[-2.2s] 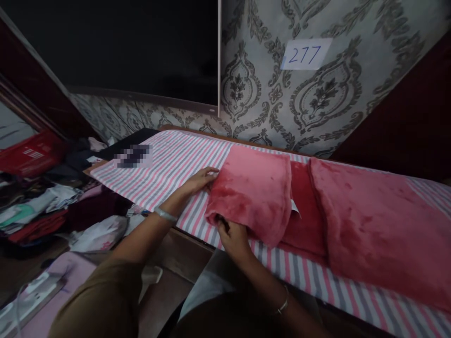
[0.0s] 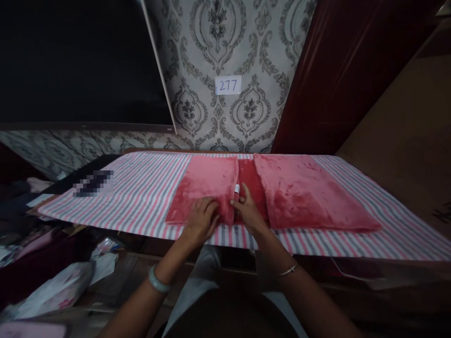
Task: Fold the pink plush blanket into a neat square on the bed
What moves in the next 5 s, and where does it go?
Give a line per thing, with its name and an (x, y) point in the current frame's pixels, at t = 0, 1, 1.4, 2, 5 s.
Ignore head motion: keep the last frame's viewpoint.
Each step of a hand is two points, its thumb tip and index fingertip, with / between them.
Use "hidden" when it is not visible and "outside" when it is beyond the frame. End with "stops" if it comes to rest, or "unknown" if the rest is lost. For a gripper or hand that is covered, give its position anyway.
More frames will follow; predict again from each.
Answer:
left hand: (216, 216)/(220, 207) (202, 186)/(203, 193) (225, 220)/(232, 212) (230, 218)/(236, 209) (184, 206)/(178, 197)
right hand: (231, 200)/(240, 184) (229, 213)/(225, 204) (230, 211)/(231, 209) (248, 191)/(245, 188) (239, 180)/(249, 168)

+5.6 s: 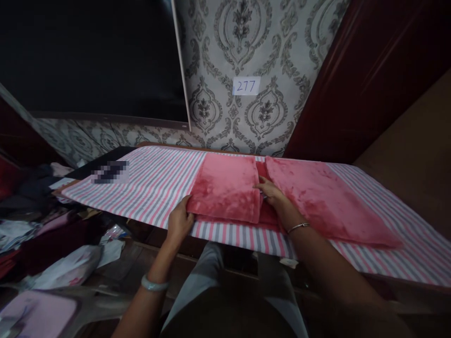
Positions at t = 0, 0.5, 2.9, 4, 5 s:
left hand: (189, 212)/(191, 195) (208, 208)/(215, 188) (230, 219)/(243, 201) (242, 210)/(248, 213) (239, 211)/(249, 202)
right hand: (253, 187)/(252, 173) (246, 158)/(244, 154) (252, 186)/(250, 180) unknown

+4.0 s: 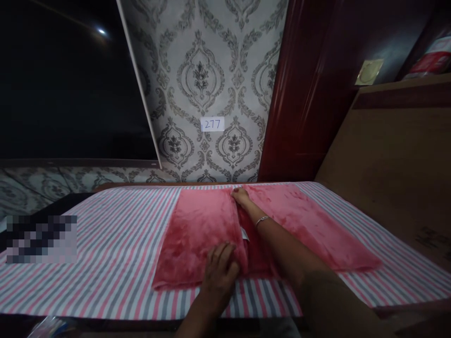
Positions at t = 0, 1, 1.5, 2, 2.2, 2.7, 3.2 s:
left hand: (229, 263)/(237, 266) (226, 263)/(236, 248) (235, 268)/(243, 255) (236, 266)/(245, 258) (239, 269)/(247, 262) (242, 272)/(248, 261) (245, 271)/(248, 260)

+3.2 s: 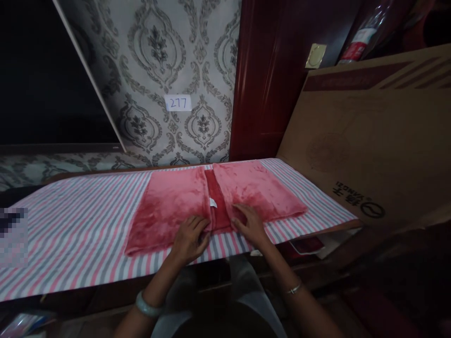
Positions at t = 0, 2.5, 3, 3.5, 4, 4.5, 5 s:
pink plush blanket: (220, 201) (215, 196) (214, 200) (216, 195) (212, 197) (211, 200) (211, 202)
left hand: (208, 231)/(211, 223) (222, 160)/(220, 160) (215, 160)/(215, 163) (227, 159)/(223, 154) (246, 180)/(241, 170) (232, 172)/(226, 165) (232, 173)/(225, 166)
right hand: (233, 217)/(231, 206) (245, 221)/(233, 205) (246, 225)/(233, 210) (246, 208)/(241, 194) (261, 183)/(260, 175) (253, 167)/(254, 161) (252, 170)/(255, 166)

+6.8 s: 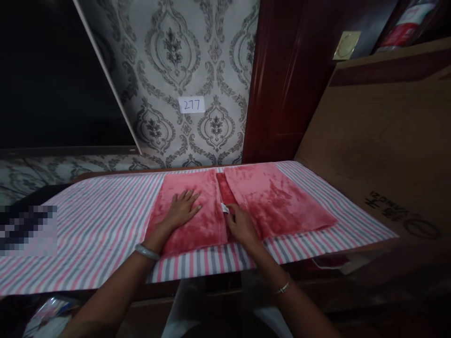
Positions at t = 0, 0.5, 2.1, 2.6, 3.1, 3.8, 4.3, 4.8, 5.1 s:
left hand: (199, 205)/(199, 193) (198, 205)/(198, 194) (199, 198)/(194, 204) unknown
right hand: (229, 213)/(225, 207) (215, 201)/(212, 198) (196, 214)/(187, 214) (219, 214)/(214, 200) (214, 209)/(207, 199) (211, 208)/(213, 195) (212, 208)/(214, 200) (215, 206)/(216, 201) (219, 208)/(216, 202)

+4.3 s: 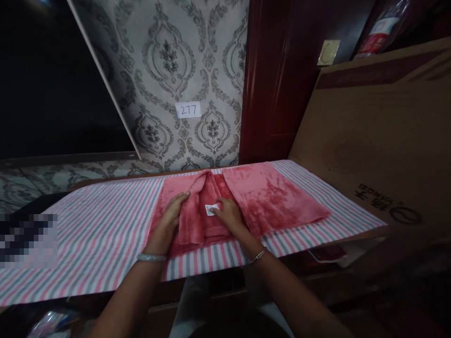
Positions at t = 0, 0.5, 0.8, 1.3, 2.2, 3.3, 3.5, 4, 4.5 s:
left hand: (189, 202)/(192, 194) (212, 195)/(212, 196) (216, 205)/(218, 202) (208, 185)/(211, 180) (212, 171)/(212, 172) (217, 173)/(216, 174) (215, 170)/(215, 169) (220, 182)/(218, 175) (219, 181)/(217, 176)
right hand: (213, 209)/(216, 200) (216, 207)/(217, 201) (220, 208)/(217, 203) (224, 212)/(217, 210) (225, 221)/(217, 214) (240, 231)/(237, 213) (241, 234)/(234, 216) (220, 234)/(218, 211) (222, 236)/(218, 216)

